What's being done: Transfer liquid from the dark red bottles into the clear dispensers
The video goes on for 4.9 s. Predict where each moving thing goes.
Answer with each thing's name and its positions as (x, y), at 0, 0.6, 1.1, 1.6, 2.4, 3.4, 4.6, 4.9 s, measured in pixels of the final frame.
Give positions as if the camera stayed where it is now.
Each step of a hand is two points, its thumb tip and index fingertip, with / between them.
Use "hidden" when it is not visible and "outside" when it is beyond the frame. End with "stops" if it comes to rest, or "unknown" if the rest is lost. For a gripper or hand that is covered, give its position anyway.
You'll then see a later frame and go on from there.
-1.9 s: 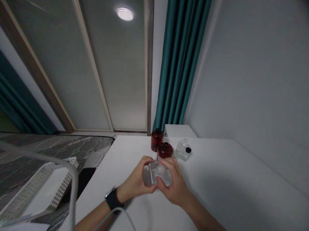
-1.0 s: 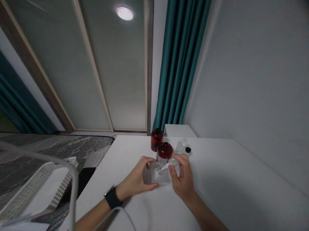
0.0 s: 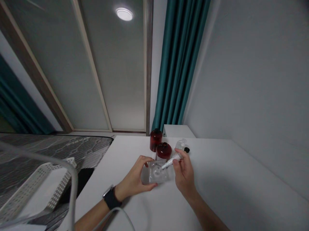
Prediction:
clear square dispenser bottle: (155, 173) (154, 172) (158, 177) (160, 178) (160, 178) (156, 180) stops
white pump head with tube: (172, 161) (178, 172) (187, 170) (185, 172) (184, 168) hidden hidden hidden
dark red bottle with label: (163, 153) (163, 153) (163, 153) (163, 153) (163, 153) (163, 153) (166, 157) (167, 159)
left hand: (155, 183)/(154, 162) (153, 181)/(153, 161) (155, 189)/(159, 167) (156, 188)/(160, 168) (155, 188)/(159, 168) (151, 192)/(156, 171) stops
right hand: (175, 159)/(174, 150) (177, 173)/(179, 170) (186, 170)/(189, 170) (187, 176)/(185, 172) (188, 175)/(181, 167) (167, 149)/(170, 141) (165, 158)/(169, 146) (168, 160)/(169, 147)

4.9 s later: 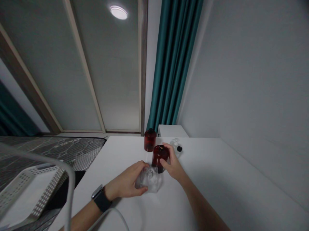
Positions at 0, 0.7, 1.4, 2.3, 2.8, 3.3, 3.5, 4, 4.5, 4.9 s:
clear square dispenser bottle: (150, 180) (152, 177) (142, 165) (143, 165) (142, 166) (147, 172) (148, 174) (151, 178) stops
dark red bottle with label: (160, 158) (159, 156) (159, 162) (159, 162) (158, 166) (164, 168) (165, 174) (168, 178) stops
left hand: (146, 190)/(150, 172) (151, 189)/(150, 169) (144, 174)/(142, 157) (148, 174)/(141, 155) (145, 173)/(141, 158) (149, 183)/(146, 160) (151, 187)/(148, 163) (153, 192)/(151, 170) (154, 191)/(152, 166) (154, 191)/(152, 166)
right hand: (161, 160)/(162, 147) (153, 156)/(161, 145) (155, 165)/(159, 149) (153, 165)/(160, 149) (152, 170)/(159, 151) (161, 176)/(161, 155) (163, 184)/(158, 162) (167, 190)/(159, 167) stops

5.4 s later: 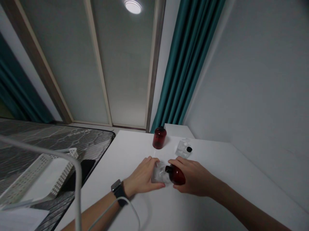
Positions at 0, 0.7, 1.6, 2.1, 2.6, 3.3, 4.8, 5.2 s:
left hand: (164, 186)/(160, 165) (161, 185)/(158, 167) (161, 187)/(158, 168) (162, 187)/(158, 169) (162, 185)/(159, 166) (162, 185)/(158, 167) (160, 186)/(156, 169) (160, 186)/(156, 169)
right hand: (178, 186)/(170, 167) (177, 185)/(168, 166) (175, 183)/(167, 164) (175, 181)/(167, 164) (176, 182)/(169, 166) (176, 181)/(169, 167) (174, 181)/(167, 166) (174, 180)/(167, 166)

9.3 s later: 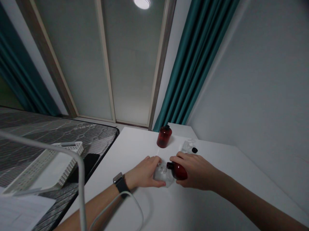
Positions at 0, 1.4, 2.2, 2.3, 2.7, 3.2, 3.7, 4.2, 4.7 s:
left hand: (164, 186)/(161, 167) (165, 186)/(164, 162) (162, 182)/(169, 161) (162, 182)/(169, 162) (161, 178)/(169, 164) stops

